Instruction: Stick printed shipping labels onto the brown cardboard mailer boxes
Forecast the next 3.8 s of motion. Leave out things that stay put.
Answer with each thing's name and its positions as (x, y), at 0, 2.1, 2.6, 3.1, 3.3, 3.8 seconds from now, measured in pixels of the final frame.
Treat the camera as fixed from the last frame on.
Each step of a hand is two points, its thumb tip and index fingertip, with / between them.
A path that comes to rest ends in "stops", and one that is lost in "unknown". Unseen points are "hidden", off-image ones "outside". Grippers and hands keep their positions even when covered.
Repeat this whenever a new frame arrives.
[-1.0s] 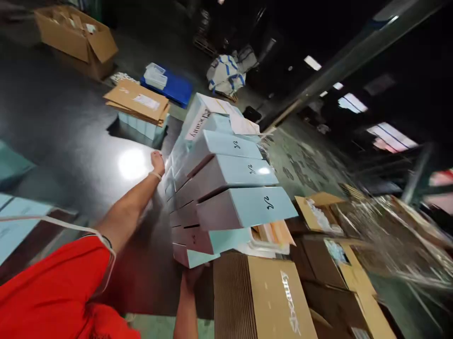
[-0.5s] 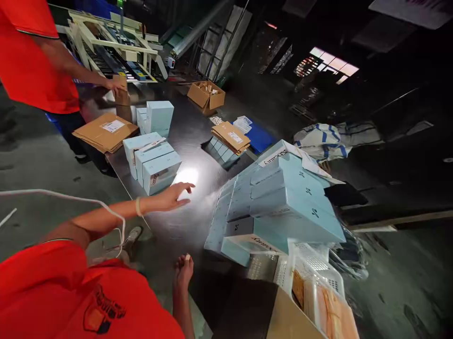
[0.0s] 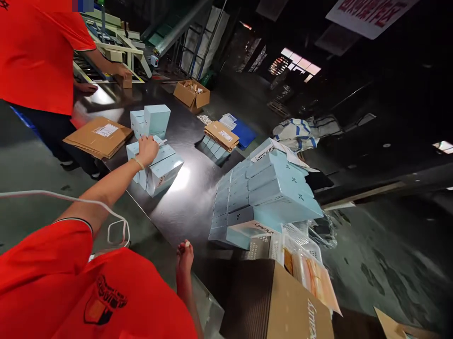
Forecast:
left hand: (157, 147)/(156, 147) (161, 134)/(162, 133) (155, 137)/(156, 136) unknown
right hand: (187, 242)/(185, 242) (182, 210)/(183, 211) (172, 159)/(171, 156) (172, 145)/(168, 142) (174, 145)/(171, 144) (169, 150)/(164, 149)

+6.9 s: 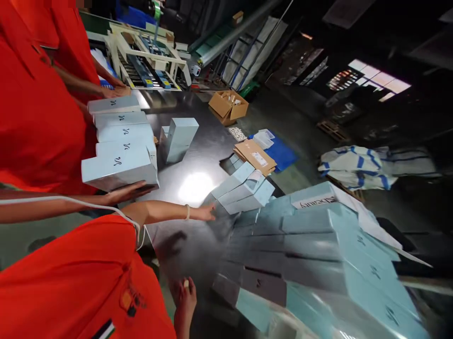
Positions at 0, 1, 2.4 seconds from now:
banded bundle of light blue boxes: (242, 189) (242, 201) (242, 201)
left hand: (215, 220)/(216, 214) (185, 302)/(189, 293) (183, 313)/(188, 301)
right hand: (186, 279)/(186, 278) (196, 271)/(197, 263) (197, 298)/(201, 289)

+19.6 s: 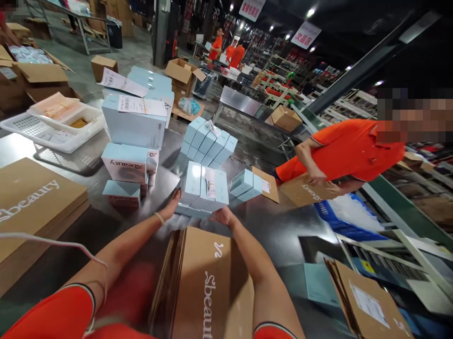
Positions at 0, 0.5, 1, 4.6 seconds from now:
white printed shipping label: (124, 83) (124, 83) hidden outside

